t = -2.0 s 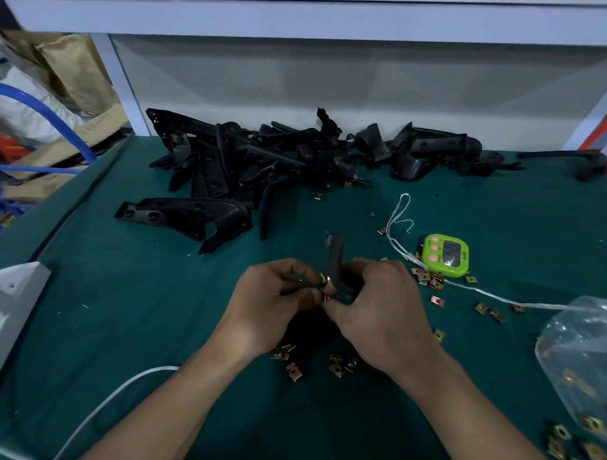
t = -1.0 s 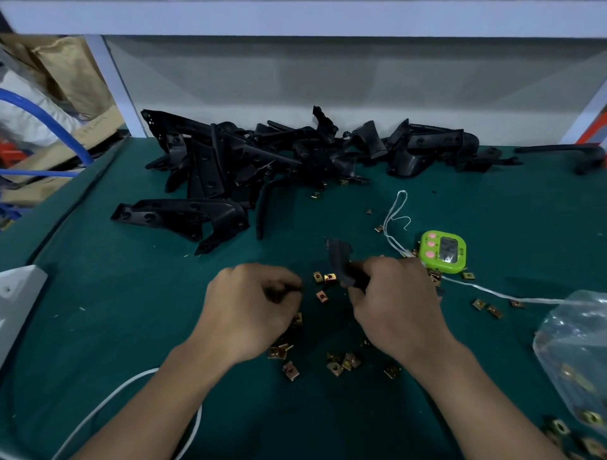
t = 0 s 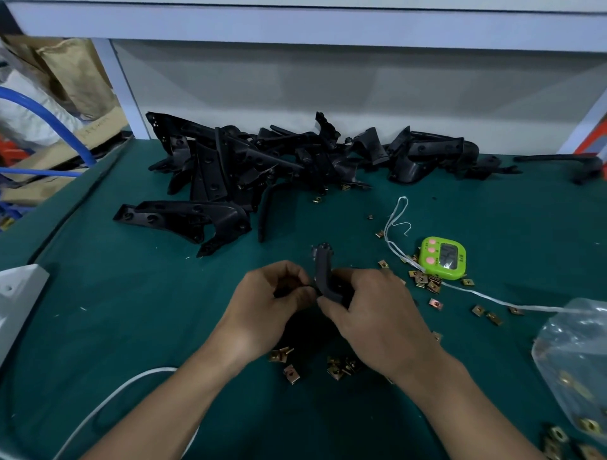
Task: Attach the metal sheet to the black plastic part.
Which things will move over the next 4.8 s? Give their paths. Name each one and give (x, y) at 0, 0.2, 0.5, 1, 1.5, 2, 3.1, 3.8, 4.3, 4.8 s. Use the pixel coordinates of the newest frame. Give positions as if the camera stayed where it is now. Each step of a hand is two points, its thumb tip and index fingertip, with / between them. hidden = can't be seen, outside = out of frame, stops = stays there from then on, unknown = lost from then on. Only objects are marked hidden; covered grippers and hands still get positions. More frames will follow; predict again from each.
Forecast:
black plastic angled bracket: (326, 277) (326, 278) (326, 279) (323, 284) (349, 272) (344, 287) (325, 306) (328, 298) (342, 289) (362, 274)
brass metal clip: hidden hidden hidden hidden (279, 287) (307, 277) (310, 293) (317, 295) (338, 270) (365, 254)
left hand: (311, 291)/(312, 290) (311, 293)/(322, 291) (310, 292)/(321, 298) (312, 292)/(324, 308) (268, 262)/(277, 265) (307, 284)/(312, 266) (308, 296)/(317, 275) (350, 316)/(323, 231) (318, 286)/(324, 243) (335, 311)/(342, 308)
right hand: (315, 293)/(319, 293) (320, 296)/(320, 292) (324, 300)/(325, 296) (322, 309)/(326, 303) (349, 291)/(347, 287) (375, 324)/(349, 307) (349, 302)/(348, 324) (336, 307)/(346, 324) (376, 313)/(365, 313) (398, 300)/(384, 300)

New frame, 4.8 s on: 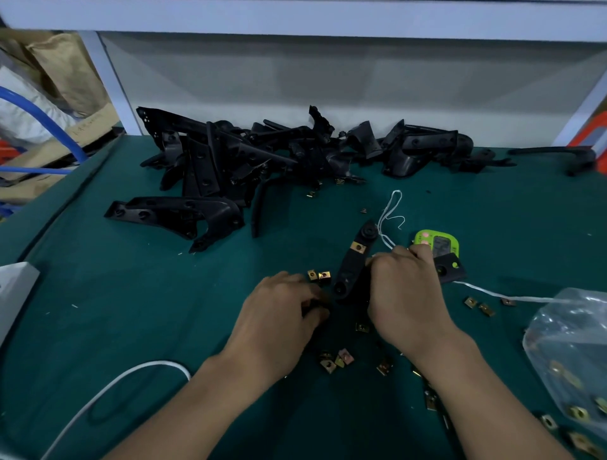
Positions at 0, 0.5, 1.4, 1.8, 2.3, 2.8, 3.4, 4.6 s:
black plastic angled bracket: (355, 267) (343, 275) (338, 281) (338, 285) (335, 278) (326, 277) (321, 281) outside
brass metal clip: (358, 248) (345, 257) (339, 264) (336, 270) (339, 262) (332, 260) (320, 269) hidden
brass metal clip: hidden (301, 278) (319, 293) (320, 300) (320, 290) (310, 287) (301, 299) hidden
left hand: (328, 305)/(335, 301) (287, 270)/(306, 276) (314, 278)/(321, 290) (316, 283)/(321, 294) (327, 305)/(330, 274) (330, 295)/(317, 303) (327, 293)/(333, 261) outside
right hand: (391, 293)/(377, 293) (384, 304)/(367, 298) (376, 304)/(364, 303) (366, 298)/(363, 304) (366, 300)/(361, 302) (354, 296)/(350, 302) (349, 308)/(347, 316) outside

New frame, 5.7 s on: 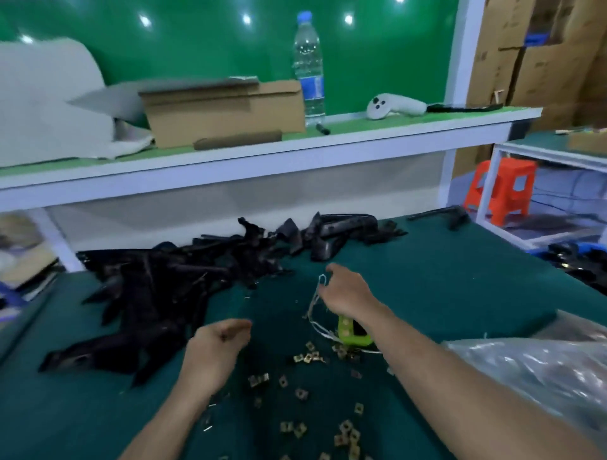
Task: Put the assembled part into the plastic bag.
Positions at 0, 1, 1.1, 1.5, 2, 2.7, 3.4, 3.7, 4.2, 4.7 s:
black plastic angled bracket: (289, 236) (295, 257) (321, 320) (307, 353) (302, 354) (304, 352) (296, 363) stops
brass metal clip: hidden hidden hidden hidden (263, 366) hidden hidden (272, 357) (277, 363) (276, 360)
left hand: (250, 335)/(259, 326) (254, 365)/(270, 356) (254, 365)/(270, 355) (258, 371)/(261, 366) (253, 369)/(267, 353) (262, 349)/(268, 360) (273, 349)/(282, 362) (270, 343)/(276, 365) (276, 348)/(272, 380) (269, 344)/(273, 385)
right hand: (319, 285)/(326, 264) (284, 304)/(280, 294) (285, 331)/(280, 314) (312, 351)/(320, 339) (306, 365)/(296, 348) (311, 367)/(302, 357) (308, 373)/(297, 355) (315, 360)/(299, 341) (320, 362)/(300, 341) (316, 365)/(299, 344)

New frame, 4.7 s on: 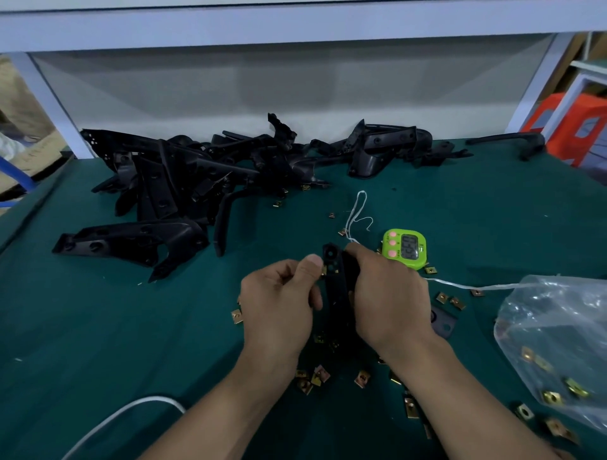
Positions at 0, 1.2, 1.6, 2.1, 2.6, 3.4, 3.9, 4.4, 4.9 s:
black plastic angled bracket: (338, 283) (341, 275) (331, 273) (334, 273) (345, 262) (355, 245) (356, 250) (343, 285) (375, 258)
brass metal clip: (322, 271) (327, 266) (313, 268) (322, 267) (343, 243) (359, 225) (357, 229) (336, 263) (372, 232)
brass metal clip: hidden hidden hidden hidden (336, 344) (340, 348) (340, 324) (340, 300) (340, 277)
left hand: (314, 253)/(318, 297) (357, 267)/(349, 273) (335, 266)/(317, 291) (334, 265)/(320, 285) (305, 257)/(321, 258) (338, 349)/(339, 333) (312, 277)/(302, 307) (326, 284)/(324, 305) (329, 283)/(336, 287)
right hand: (360, 284)/(343, 260) (353, 283)/(356, 270) (357, 294)/(353, 271) (353, 296)/(353, 274) (342, 281)/(343, 251) (347, 260)/(355, 240) (348, 276)/(348, 248) (331, 298)/(326, 293) (347, 286)/(348, 273)

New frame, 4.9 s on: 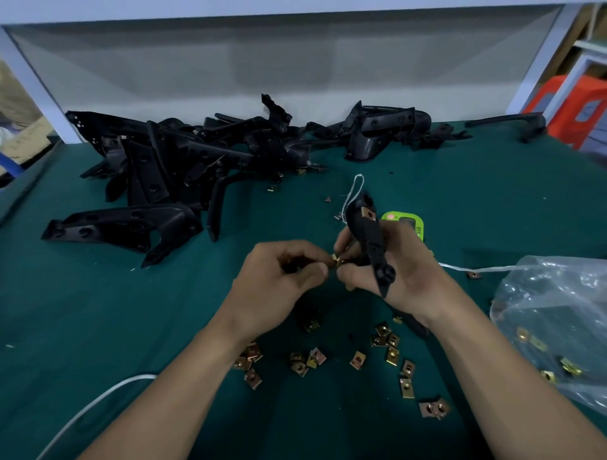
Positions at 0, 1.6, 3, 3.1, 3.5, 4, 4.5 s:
black plastic angled bracket: (371, 240) (354, 255) (350, 260) (351, 259) (345, 263) (353, 250) (394, 236)
brass metal clip: (368, 213) (351, 230) (345, 244) (346, 243) (337, 250) (349, 236) (367, 216)
brass metal clip: (336, 260) hidden (335, 278) (336, 276) (345, 285) (345, 270) hidden
left hand: (324, 266)/(331, 270) (300, 247)/(302, 254) (332, 285)/(338, 266) (332, 279)/(337, 263) (343, 289)/(347, 258) (360, 280)/(354, 299) (379, 236)/(400, 219)
right hand: (343, 269)/(344, 256) (336, 272)/(332, 273) (364, 269)/(356, 240) (366, 268)/(359, 242) (379, 269)/(367, 252) (370, 262)/(372, 238) (395, 262)/(393, 254)

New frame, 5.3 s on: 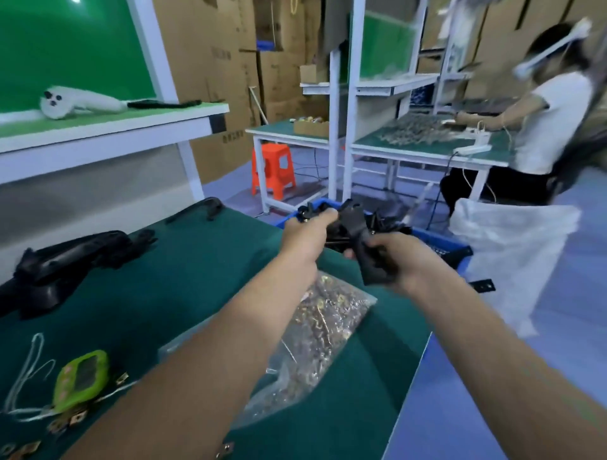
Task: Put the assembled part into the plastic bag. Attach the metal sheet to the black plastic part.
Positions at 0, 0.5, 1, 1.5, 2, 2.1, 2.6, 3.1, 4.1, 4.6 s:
black plastic bracket with long arm: outside outside outside outside outside outside outside outside (19, 392) (32, 380)
clear plastic bag of metal clips: (294, 346) (272, 353) (209, 380) stops
left hand: (338, 214)/(323, 216) (204, 266)/(204, 253) outside outside outside outside outside outside outside outside/(58, 452)
right hand: (364, 246)/(354, 250) (313, 258)/(309, 260) (119, 303)/(111, 311) outside outside outside outside outside (38, 414)/(42, 407) (31, 431)/(42, 429)

